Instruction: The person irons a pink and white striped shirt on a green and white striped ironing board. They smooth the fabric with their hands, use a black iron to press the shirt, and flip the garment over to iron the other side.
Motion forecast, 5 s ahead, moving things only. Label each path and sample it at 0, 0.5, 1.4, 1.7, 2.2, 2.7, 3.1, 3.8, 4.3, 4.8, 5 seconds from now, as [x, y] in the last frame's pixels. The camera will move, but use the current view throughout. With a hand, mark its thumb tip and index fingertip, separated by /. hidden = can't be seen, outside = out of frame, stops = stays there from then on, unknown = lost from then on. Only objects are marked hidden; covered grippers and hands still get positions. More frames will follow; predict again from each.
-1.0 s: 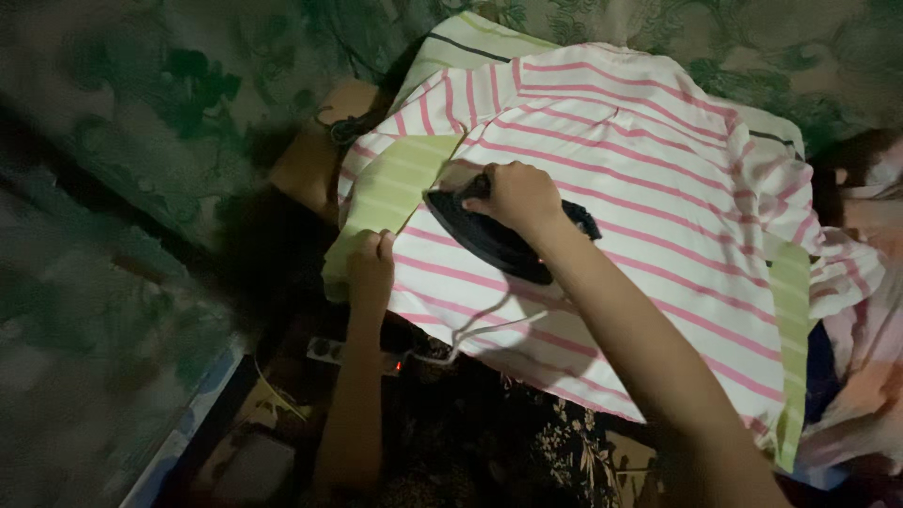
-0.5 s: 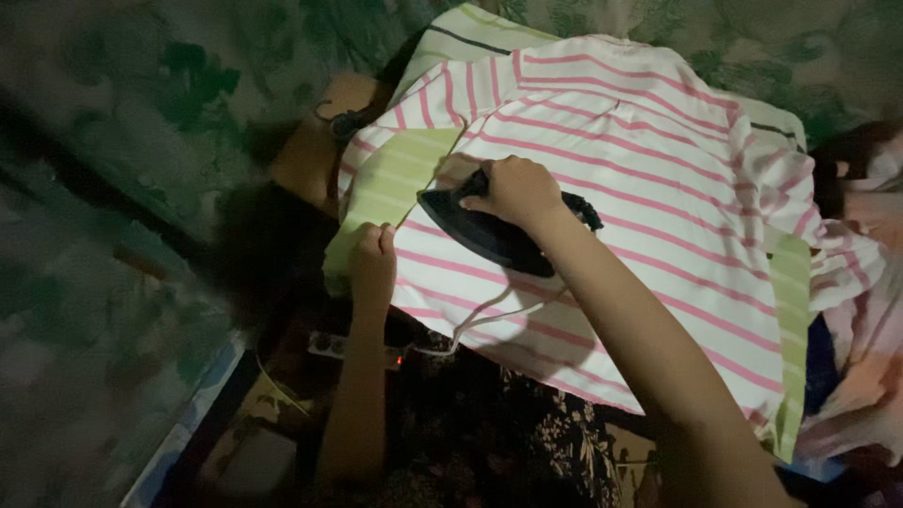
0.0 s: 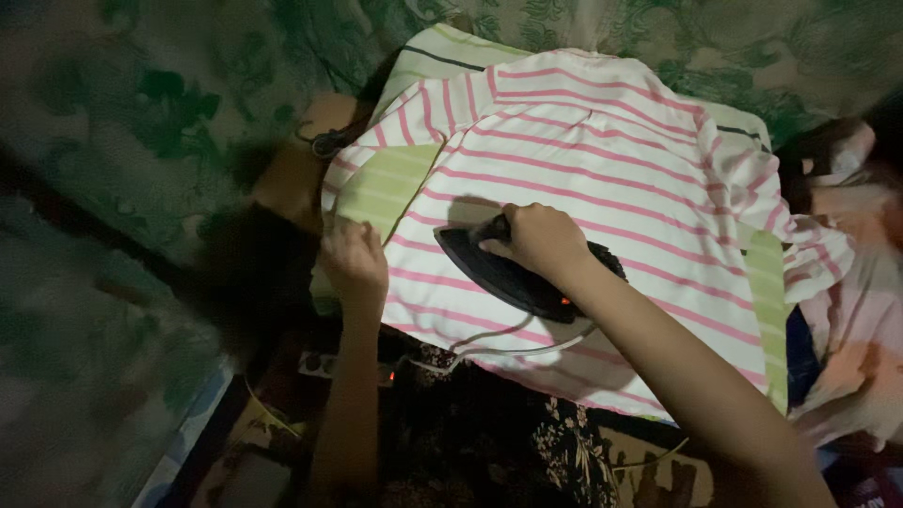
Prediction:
black clothes iron: [525, 268] [508, 221] [508, 213] [508, 205] [523, 235] [532, 207] [540, 234] [545, 230] [535, 182] [554, 242] [557, 241]
left hand: [375, 232]/[364, 231] [390, 199]/[368, 180] [410, 205]/[371, 183] [412, 207]/[372, 183] [404, 210]/[367, 185] [403, 210]/[367, 186] [401, 199]/[379, 184] [460, 211]/[455, 189] stops
right hand: [485, 250]/[513, 224] [466, 197]/[491, 179] [470, 185]/[499, 168] [471, 173]/[502, 161] [487, 203]/[509, 189] [497, 167]/[531, 159] [505, 192]/[539, 190] [525, 188]/[555, 180] [528, 128]/[548, 133] [537, 193]/[573, 183] [540, 191]/[573, 185]

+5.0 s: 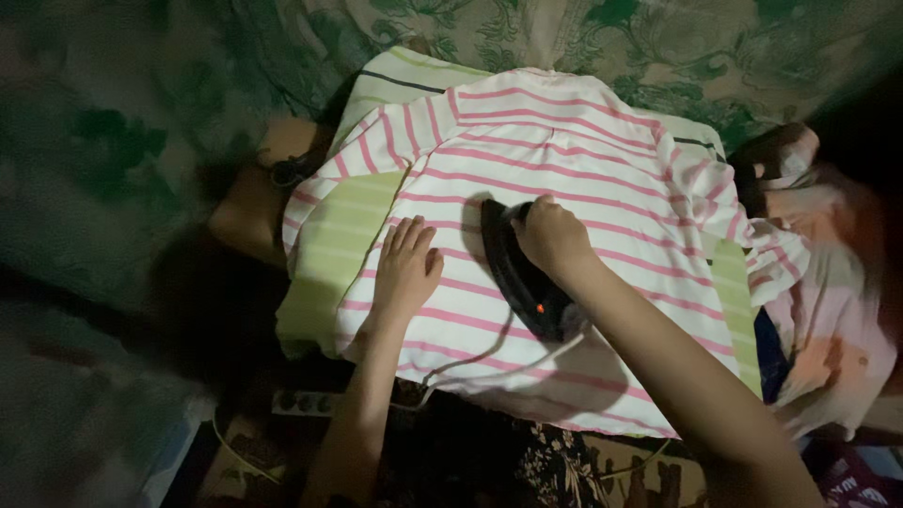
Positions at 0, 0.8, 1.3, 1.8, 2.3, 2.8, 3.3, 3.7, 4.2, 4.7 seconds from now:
black clothes iron: [535, 270] [547, 285] [546, 241] [573, 297] [582, 256] [599, 306] [604, 236] [616, 309] [625, 264] [633, 340]
left hand: [436, 251]/[428, 229] [434, 252]/[425, 225] [432, 252]/[426, 227] [432, 250]/[424, 227] [434, 252]/[427, 228] [433, 255]/[426, 230] [430, 253]/[423, 232] [431, 253]/[425, 233] [432, 254]/[426, 235] [460, 267]/[458, 244]
right hand: [513, 221]/[545, 212] [530, 233]/[560, 231] [534, 193]/[559, 192] [562, 250]/[592, 251] [584, 206]/[613, 210] [591, 256]/[623, 258] [606, 189]/[626, 195] [609, 260]/[639, 265] [631, 214]/[666, 206] [630, 285]/[659, 293]

